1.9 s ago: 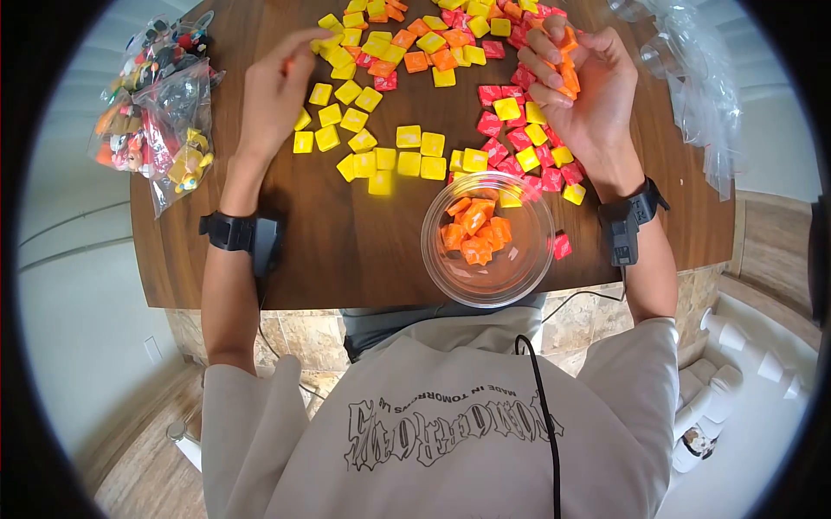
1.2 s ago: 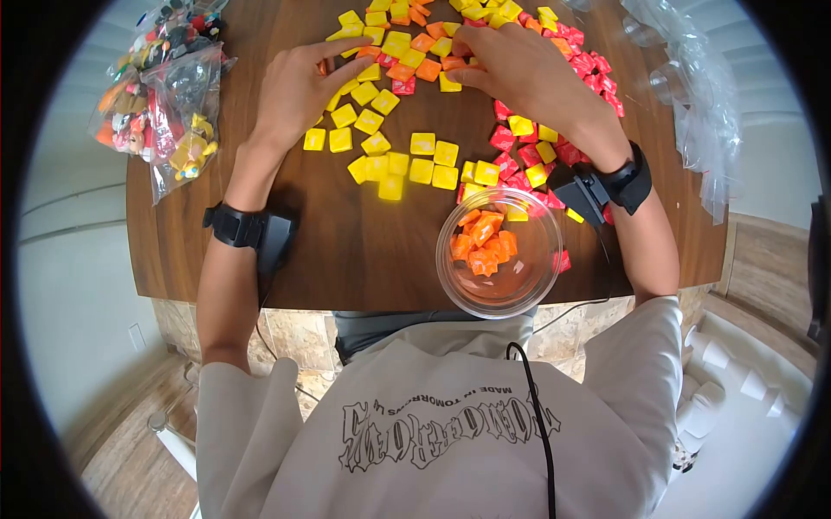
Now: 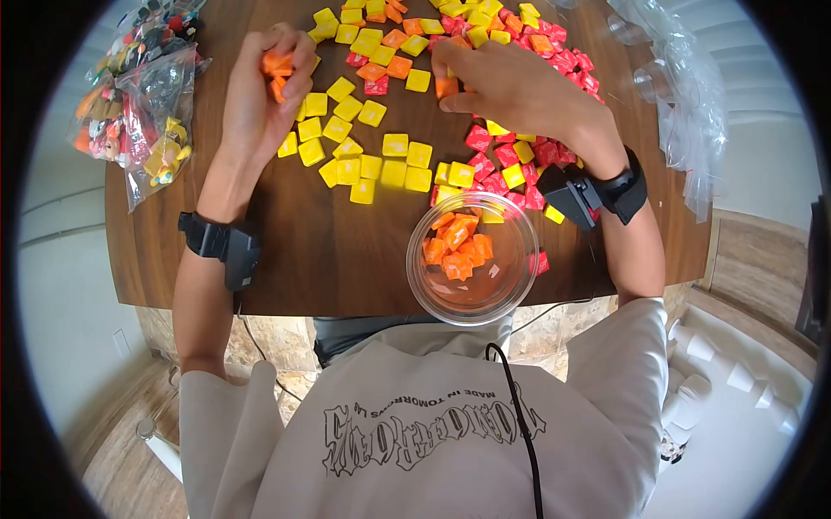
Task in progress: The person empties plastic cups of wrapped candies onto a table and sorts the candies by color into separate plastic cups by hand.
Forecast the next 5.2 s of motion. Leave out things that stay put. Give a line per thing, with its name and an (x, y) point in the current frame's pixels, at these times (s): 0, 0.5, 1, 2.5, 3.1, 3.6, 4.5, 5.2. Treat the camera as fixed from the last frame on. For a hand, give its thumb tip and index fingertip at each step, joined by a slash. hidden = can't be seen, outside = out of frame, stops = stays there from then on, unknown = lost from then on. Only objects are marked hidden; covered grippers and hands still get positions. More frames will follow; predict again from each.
large handful of orange candies: (447, 80) (433, 58) (408, 71) hidden hidden outside outside hidden
handful of orange candies: (277, 71) (338, 88) hidden hidden hidden hidden hidden hidden
left hand: (276, 34)/(270, 62) (371, 89)/(364, 68) (493, 272)/(486, 270) outside (348, 4)/outside (320, 25)/(318, 14) (310, 36)/(311, 11) outside
right hand: (445, 93)/(452, 74) (410, 68)/(412, 50) (400, 71)/(411, 58) (460, 40)/(462, 30) (413, 26)/(419, 10) outside outside (392, 21)/(384, 0)

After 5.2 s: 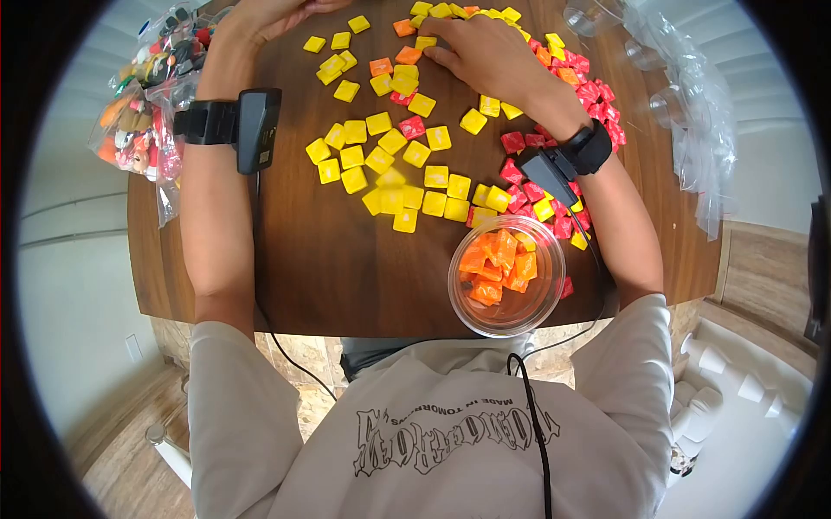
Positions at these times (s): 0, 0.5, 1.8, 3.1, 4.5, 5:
handful of orange candies: (371, 59) (378, 68) (371, 30) hidden outside hidden
left hand: outside (371, 76)/(378, 62) (376, 40)/(356, 33) (396, 19)/(378, 22) outside (519, 293)/(524, 275)
right hand: (428, 52)/(419, 29) (412, 58)/(418, 51) (469, 18)/(475, 12) outside (570, 47)/(571, 49) (563, 59)/(561, 48)

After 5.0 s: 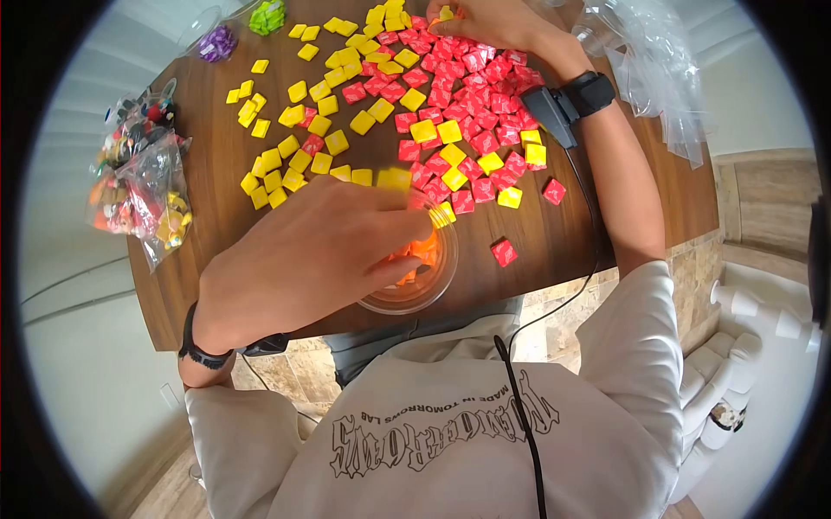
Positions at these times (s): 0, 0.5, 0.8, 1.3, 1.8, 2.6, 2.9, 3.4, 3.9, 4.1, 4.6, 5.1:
clear plastic cup with orange candies: (409, 263) (409, 263) (398, 254) (398, 253) (328, 96) outside outside outside stops
clear plastic cup for yellow candies: outside outside outside outside outside outside outside outside outside outside outside (331, 195)
large handful of orange candies: hidden (322, 211) (345, 237) hidden hidden hidden hidden hidden hidden hidden hidden hidden
pile of red and yellow candies: (396, 110) (396, 110) (396, 110) (396, 110) (396, 110) (396, 110) (396, 110) (392, 112) (399, 75) (388, 68) (358, 66) (358, 66)
left hand: (404, 265)/(406, 246) (352, 282)/(317, 209) (419, 322)/(368, 196) (421, 314)/(365, 189) (376, 164)/(319, 12) outside (296, 176)/(282, 97) (361, 214)/(350, 121) (352, 152)/(348, 90) (352, 158)/(346, 97) (302, 166)/(273, 106) (273, 146)/(252, 103)
right hand: (439, 25)/(439, 16) (289, 189)/(300, 203) (344, 215)/(334, 225) (354, 218)/(337, 249) (628, 22)/(605, 27) (541, 52)/(535, 56) (539, 93)/(535, 77) (457, 222)/(454, 120) (430, 161)/(424, 85) (430, 139)/(422, 69) outside (388, 202)/(370, 203)

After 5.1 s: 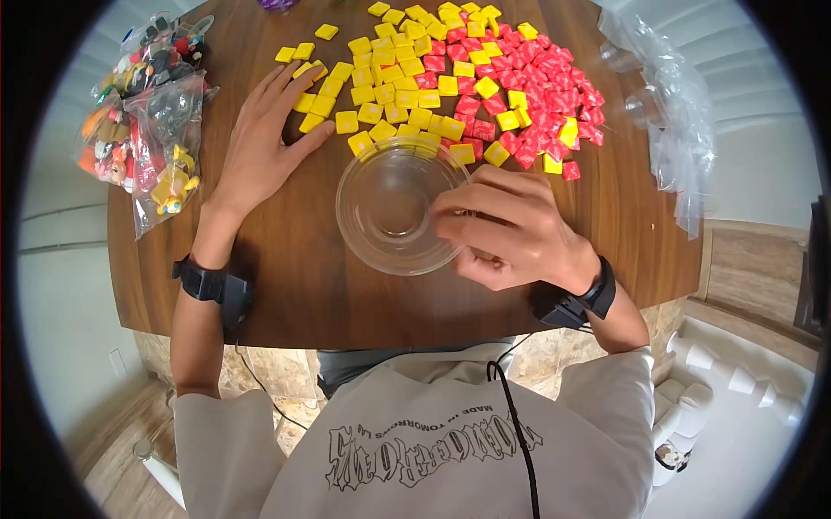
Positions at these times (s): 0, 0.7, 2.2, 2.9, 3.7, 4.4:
handful of yellow candies: hidden hidden (331, 127) (310, 128) (307, 123) (263, 111)
handful of yellow candies: hidden hidden hidden hidden (368, 136) (384, 214)
left hand: (327, 127)/(318, 69) (357, 126)/(355, 74) (347, 127)/(335, 99) (347, 153)/(353, 88) (321, 109)/(307, 109) (269, 46)/(268, 97)
right hand: (469, 231)/(456, 228) (480, 145)/(477, 125) (423, 104)/(437, 93) (377, 110)/(397, 72) (376, 147)/(366, 120) (398, 227)/(369, 192)

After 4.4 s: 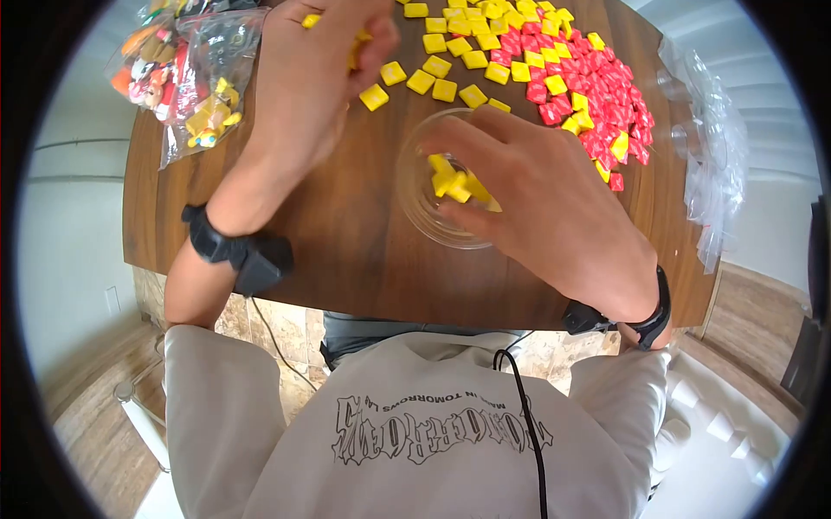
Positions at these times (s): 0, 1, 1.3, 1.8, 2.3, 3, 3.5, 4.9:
handful of yellow candies: hidden hidden (355, 96) (432, 63) (427, 58) (369, 55) (325, 56) hidden
left hand: outside/(365, 34) (422, 116)/(434, 100) (365, 143)/(370, 61) (445, 86)/(458, 36) (437, 77)/(432, 49) (418, 62)/(406, 58) (319, 1)/(344, 16) (379, 76)/(365, 76)
right hand: (464, 199)/(446, 157) (587, 160)/(584, 153) (598, 118)/(588, 125) (459, 96)/(466, 36) (450, 82)/(452, 52) (454, 79)/(462, 50) (448, 83)/(462, 72) (455, 136)/(456, 132)

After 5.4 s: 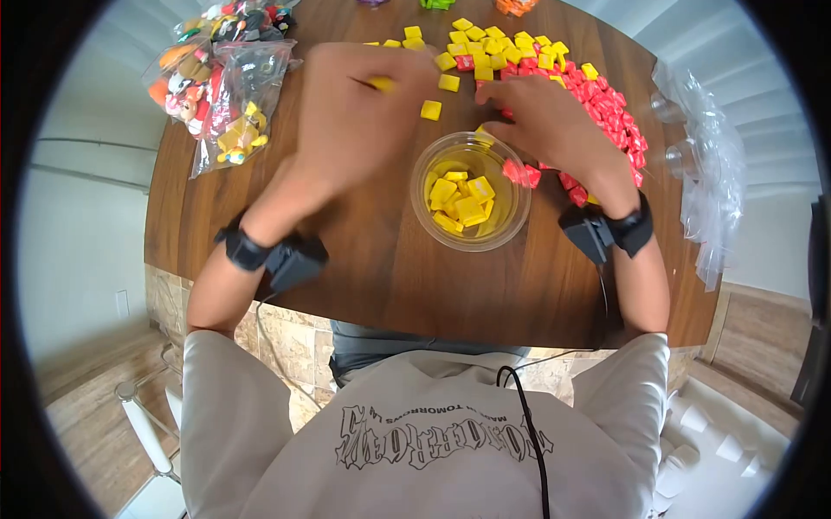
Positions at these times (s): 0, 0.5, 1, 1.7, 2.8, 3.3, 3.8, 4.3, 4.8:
handful of yellow candies: hidden (426, 51) (400, 47) (406, 75) (389, 63) (385, 92) (360, 91) (362, 106) (327, 84)
handful of yellow candies: hidden hidden hidden (441, 91) hidden (463, 89) (535, 139) hidden hidden
left hand: (448, 65)/(418, 90) (515, 134)/(523, 152) (409, 122)/(409, 55) (426, 86)/(419, 74) (388, 69)/(374, 66) (404, 104)/(395, 82) (387, 87)/(360, 89) (396, 103)/(370, 103) (353, 38)/(330, 56)
right hand: (494, 112)/(493, 102) (487, 127)/(491, 115) (480, 159)/(478, 142) (438, 111)/(441, 81) (442, 98)/(451, 82) (449, 101)/(461, 80) (460, 151)/(507, 128) (603, 193)/(605, 175) (616, 198)/(616, 186)

